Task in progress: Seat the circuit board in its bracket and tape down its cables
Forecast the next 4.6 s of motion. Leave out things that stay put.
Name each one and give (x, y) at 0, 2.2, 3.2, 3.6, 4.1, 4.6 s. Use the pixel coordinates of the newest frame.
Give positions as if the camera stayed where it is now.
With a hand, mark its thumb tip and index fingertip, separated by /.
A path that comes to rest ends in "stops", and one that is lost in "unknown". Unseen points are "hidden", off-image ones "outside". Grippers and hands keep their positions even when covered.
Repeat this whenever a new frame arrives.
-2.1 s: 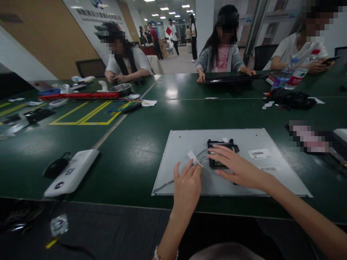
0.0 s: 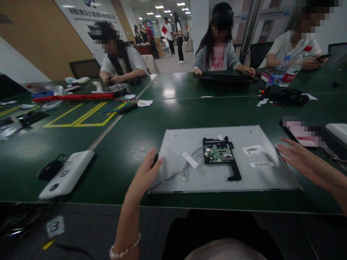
gray metal display panel: (221, 159) (157, 152) stops
circuit board in black bracket with cables: (219, 153) (219, 153) (149, 137) (146, 131) (141, 133) (141, 133)
long white tape strip: (190, 160) (190, 160) (190, 160) (190, 160) (125, 139) (140, 108)
left hand: (161, 159)/(157, 148) (126, 135)/(121, 141) (160, 140)/(158, 137) (157, 134)/(154, 132) (128, 141)/(129, 138) (141, 115)/(143, 116)
right hand: (289, 149)/(281, 140) (196, 163)/(197, 141) (190, 180)/(186, 162) stops

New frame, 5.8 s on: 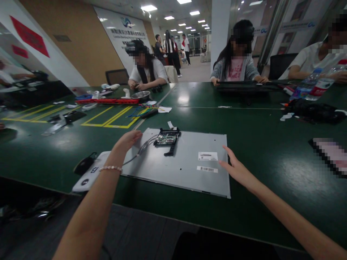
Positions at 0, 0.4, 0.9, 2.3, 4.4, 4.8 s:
gray metal display panel: (179, 157) (185, 163) (195, 169) (229, 179) (240, 172) (240, 172)
circuit board in black bracket with cables: (168, 139) (168, 139) (168, 139) (168, 139) (221, 151) (221, 152)
left hand: (139, 131)/(143, 133) (140, 135)/(144, 134) (147, 139)/(149, 137) (176, 145)/(176, 141) (191, 151)/(189, 142) (190, 150)/(187, 142)

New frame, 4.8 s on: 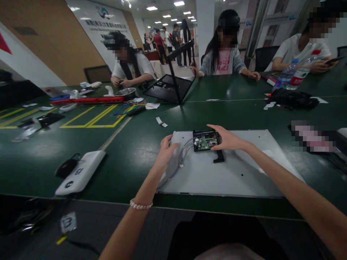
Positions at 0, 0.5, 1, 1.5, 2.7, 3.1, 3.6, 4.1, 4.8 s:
circuit board in black bracket with cables: (207, 142) (221, 150) (224, 154) stops
small white tape piece: (164, 125) (164, 125) (164, 125) (165, 124) (221, 136) (229, 136) stops
left hand: (177, 144)/(175, 136) (177, 143)/(174, 136) (180, 146)/(175, 136) (169, 134)/(171, 131) (218, 135)/(218, 137) (225, 138)/(224, 142) (225, 140)/(229, 141) (217, 127)/(219, 126) (163, 128)/(166, 124)
right hand: (213, 150)/(208, 124) (230, 157)/(225, 131) (233, 161)/(228, 136) (232, 159)/(227, 137) (232, 160)/(231, 133) (232, 159)/(231, 134) (232, 159)/(231, 134) (233, 158)/(232, 134) (235, 154)/(233, 134)

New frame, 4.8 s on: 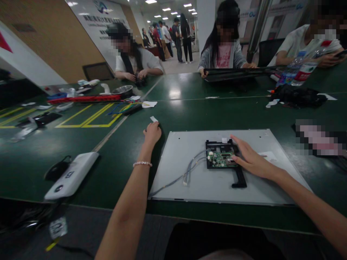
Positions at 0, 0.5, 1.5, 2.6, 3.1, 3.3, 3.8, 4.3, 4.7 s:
gray metal display panel: (227, 165) (227, 165) (227, 165) (227, 165) (227, 165) (227, 165) (227, 165) (228, 167) (210, 162)
long white tape strip: (154, 120) (161, 128) (192, 164) (192, 164) (195, 167) (196, 167) (127, 151) stops
left hand: (158, 128)/(162, 124) (173, 125)/(180, 126) (190, 170)/(190, 157) (193, 171)/(194, 159) (196, 169)/(192, 157) (199, 170)/(194, 157) (171, 157)/(166, 147) (162, 157)/(162, 147) (151, 148)/(149, 139)
right hand: (233, 158)/(231, 137) (236, 156)/(233, 136) (233, 160)/(226, 140) (201, 193)/(196, 177) (207, 210)/(199, 185) (233, 191)/(222, 173) (302, 163)/(298, 150) (311, 161)/(302, 150) (282, 157)/(277, 146)

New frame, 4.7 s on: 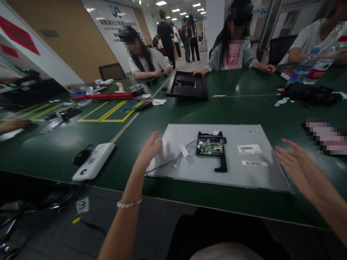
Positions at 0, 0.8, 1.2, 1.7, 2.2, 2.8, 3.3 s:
gray metal display panel: (216, 155) (178, 146) (171, 144) stops
circuit board in black bracket with cables: (211, 146) (211, 146) (211, 146) (211, 146) (211, 146) (166, 134) (159, 127)
left hand: (161, 140)/(159, 132) (146, 129)/(143, 132) (147, 130)/(141, 130) (140, 128)/(137, 131) unknown
right hand: (287, 151)/(283, 141) (217, 158)/(216, 142) (201, 174)/(198, 150) (195, 175)/(195, 154) (197, 175)/(196, 154) stops

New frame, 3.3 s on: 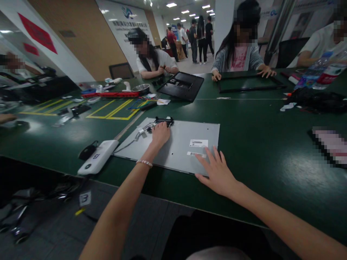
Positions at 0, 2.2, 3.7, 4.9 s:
gray metal display panel: (175, 144) (174, 147) (205, 161) (216, 164)
circuit board in black bracket with cables: (162, 126) (191, 143) stops
left hand: (169, 128)/(168, 126) (141, 123)/(142, 124) (158, 133)/(159, 129) (162, 140)/(164, 135)
right hand: (197, 175)/(196, 155) (219, 135)/(223, 128) (283, 147)/(275, 139) (306, 157)/(298, 144)

